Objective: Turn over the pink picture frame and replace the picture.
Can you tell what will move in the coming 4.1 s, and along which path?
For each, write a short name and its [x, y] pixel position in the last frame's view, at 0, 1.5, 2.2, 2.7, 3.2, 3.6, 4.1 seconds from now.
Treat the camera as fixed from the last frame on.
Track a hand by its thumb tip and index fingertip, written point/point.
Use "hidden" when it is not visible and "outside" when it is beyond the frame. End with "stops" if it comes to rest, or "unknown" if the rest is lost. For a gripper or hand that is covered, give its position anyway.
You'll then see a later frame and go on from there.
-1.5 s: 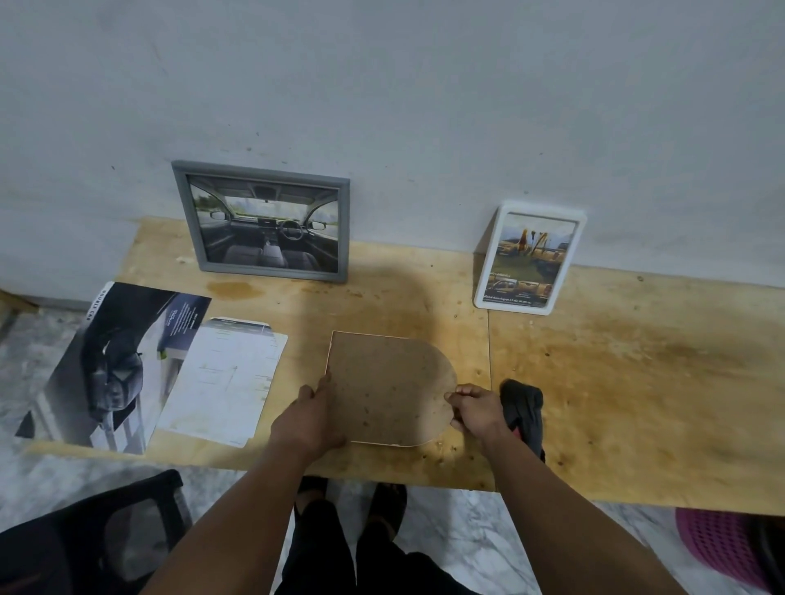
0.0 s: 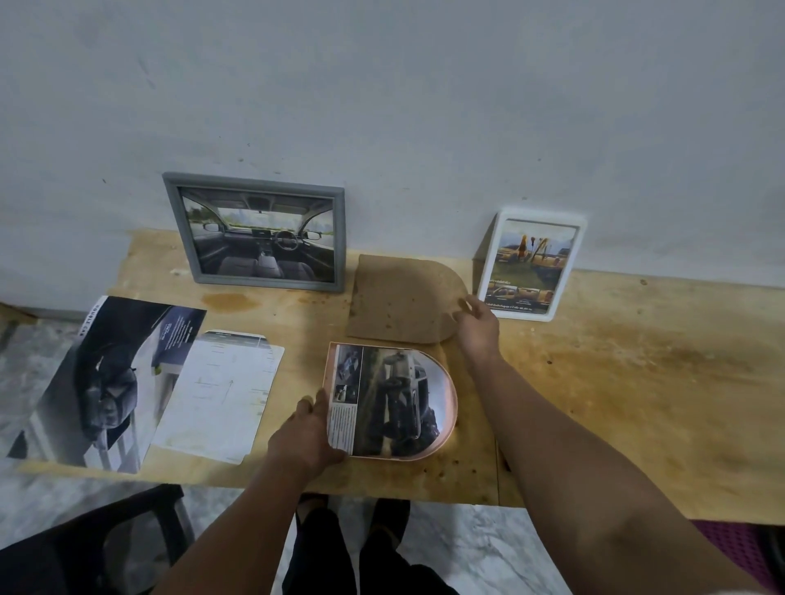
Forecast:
white SUV picture: [386, 402] [390, 403] [343, 352] [132, 366] [102, 398] [115, 389] [110, 384]
left hand: [347, 453]/[323, 388] [347, 456]/[321, 390] [282, 374]/[289, 381] [83, 422]/[88, 425] [71, 429]/[59, 443] [134, 442]/[112, 413] [133, 429]/[113, 402]
right hand: [458, 315]/[467, 297] [439, 417]/[444, 422] [402, 327]/[396, 319] [156, 319]/[166, 318] [160, 347]/[166, 330] [207, 399]/[231, 345] [213, 400]/[230, 328]

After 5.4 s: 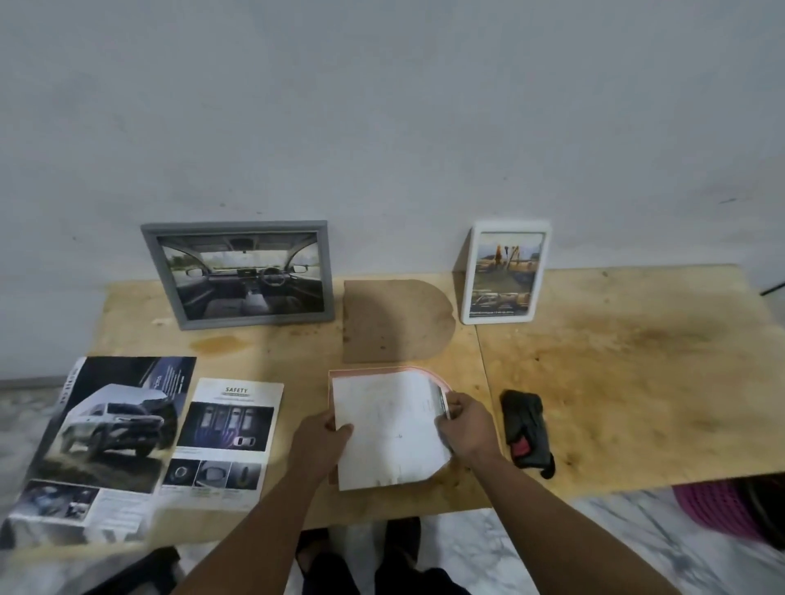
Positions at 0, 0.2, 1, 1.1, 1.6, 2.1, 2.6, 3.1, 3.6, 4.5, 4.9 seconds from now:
brown arched backing board: [396, 320] [396, 320] [396, 320] [396, 320] [396, 319] [396, 311] [404, 398] [395, 419] [392, 422] [384, 424] [386, 423]
white-backed Toyota picture: [389, 429] [390, 426] [391, 425] [390, 424] [389, 423] [389, 421] [386, 467] hidden hidden hidden hidden
left hand: [348, 426]/[346, 420] [351, 426]/[345, 416] [364, 430]/[332, 392] [367, 434]/[334, 391] [361, 436]/[335, 389] [361, 435]/[341, 385] [327, 440]/[327, 437] [337, 433]/[330, 419] [335, 444]/[327, 424] [358, 456]/[350, 398] [367, 468]/[358, 380]
right hand: [442, 421]/[445, 408] [440, 421]/[443, 410] [445, 363]/[452, 361] [438, 343]/[454, 348] [422, 338]/[444, 349] [435, 332]/[445, 321] [453, 437]/[467, 433] [443, 456]/[456, 409] [431, 450]/[468, 401] [408, 450]/[420, 387] [412, 444]/[415, 376]

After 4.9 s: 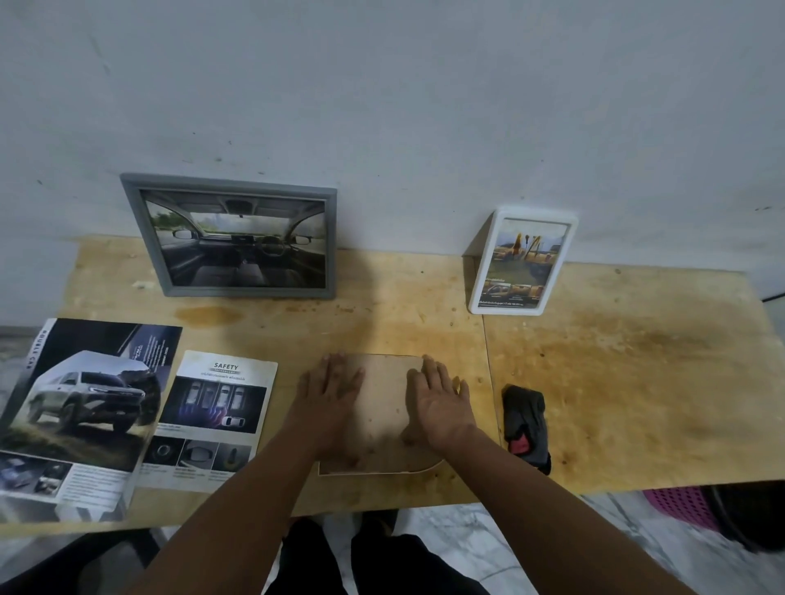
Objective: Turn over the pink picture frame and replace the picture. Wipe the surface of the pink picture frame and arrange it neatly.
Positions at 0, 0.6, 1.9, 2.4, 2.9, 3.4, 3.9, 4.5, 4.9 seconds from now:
brown arched backing board: [384, 412] [381, 412] [385, 416] [391, 417] [395, 418] [396, 418] [402, 422] hidden hidden
pink arched picture frame: [391, 414] [391, 414] [391, 414] [388, 416] [392, 417] [393, 416] [399, 420] [404, 347] [399, 382]
white-backed Toyota picture: hidden hidden hidden hidden hidden hidden hidden [408, 343] [400, 380]
left hand: [362, 458]/[358, 366] [355, 468]/[359, 373] [372, 455]/[360, 386] [338, 474]/[328, 433] [330, 496]/[327, 462] [352, 498]/[335, 438] [355, 488]/[356, 438] [361, 370]/[371, 382] [358, 410]/[363, 414]
right hand: [410, 436]/[418, 366] [405, 441]/[412, 364] [422, 449]/[410, 382] [437, 454]/[430, 403] [452, 454]/[438, 419] [444, 476]/[440, 423] [468, 419]/[462, 412] [542, 384]/[542, 376] [520, 423]/[524, 420]

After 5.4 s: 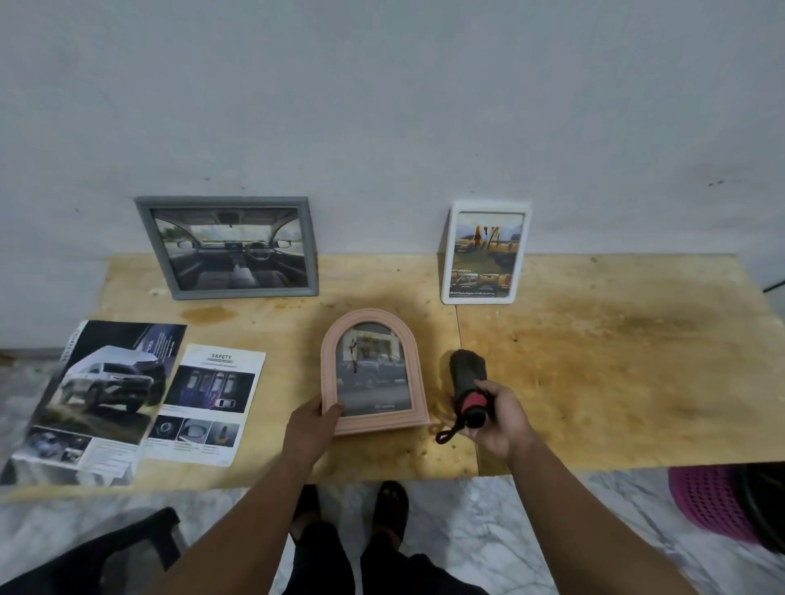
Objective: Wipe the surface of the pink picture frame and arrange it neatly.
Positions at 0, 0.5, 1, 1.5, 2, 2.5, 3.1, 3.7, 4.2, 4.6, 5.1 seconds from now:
black and red folded umbrella: [469, 389] [417, 405] [389, 378] [351, 378] [365, 350] [353, 394] [354, 350] [363, 346] [353, 388] [351, 352] [352, 394]
left hand: [339, 404]/[339, 399] [344, 416]/[320, 376] [346, 436]/[325, 377] [351, 430]/[327, 378] stops
right hand: [471, 386]/[459, 386] [414, 417]/[413, 403] [392, 365]/[389, 357] [352, 376]/[352, 361] [368, 341]/[363, 330] [359, 403]/[349, 388] [352, 352]/[359, 331] [368, 343]/[367, 341] [362, 395]/[359, 386] [361, 364]/[355, 344] [360, 400]/[360, 402]

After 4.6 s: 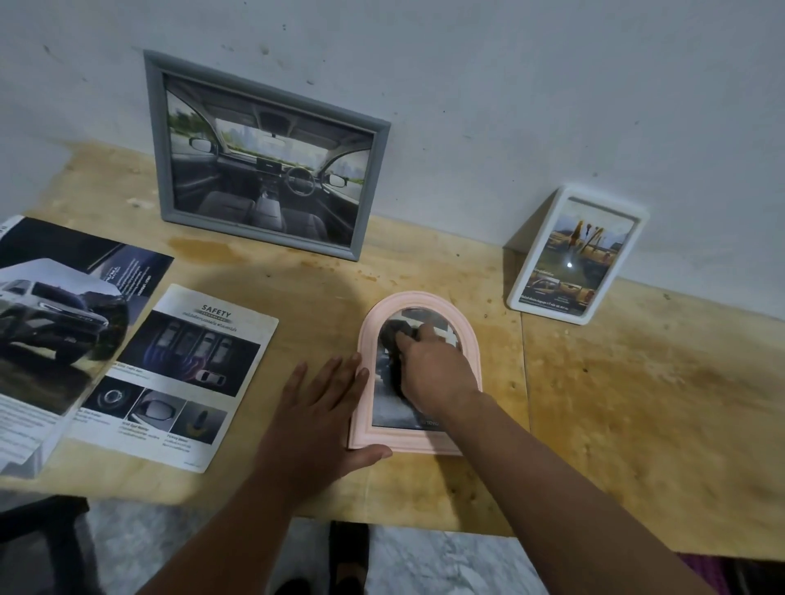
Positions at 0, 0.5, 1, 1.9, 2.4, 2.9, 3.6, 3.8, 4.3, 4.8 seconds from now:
black and red folded umbrella: [395, 343] [395, 402] [392, 358] [405, 373] [425, 322] [412, 381] [423, 361] [426, 395] [431, 359] [445, 342]
right hand: [407, 362]/[400, 335] [408, 413]/[403, 415] [395, 361]/[395, 354] [412, 380]/[408, 376] [432, 330]/[426, 317] [422, 390]/[420, 391] [428, 366]/[421, 360] [430, 403]/[426, 401] [439, 365]/[433, 364] [453, 339]/[446, 343]

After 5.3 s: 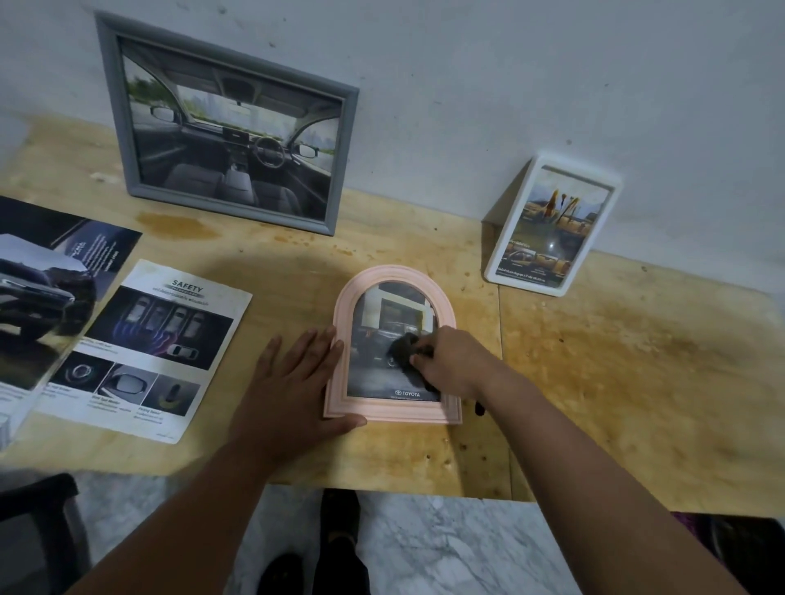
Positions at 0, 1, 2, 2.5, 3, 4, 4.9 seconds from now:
black and red folded umbrella: [408, 353] [411, 312] [415, 363] [416, 331] [412, 309] [367, 342] [369, 353]
right hand: [414, 355]/[415, 357] [418, 314]/[414, 313] [424, 371]/[428, 380] [422, 340]/[422, 342] [421, 324]/[421, 304] [391, 378]/[371, 355] [380, 364]/[380, 355]

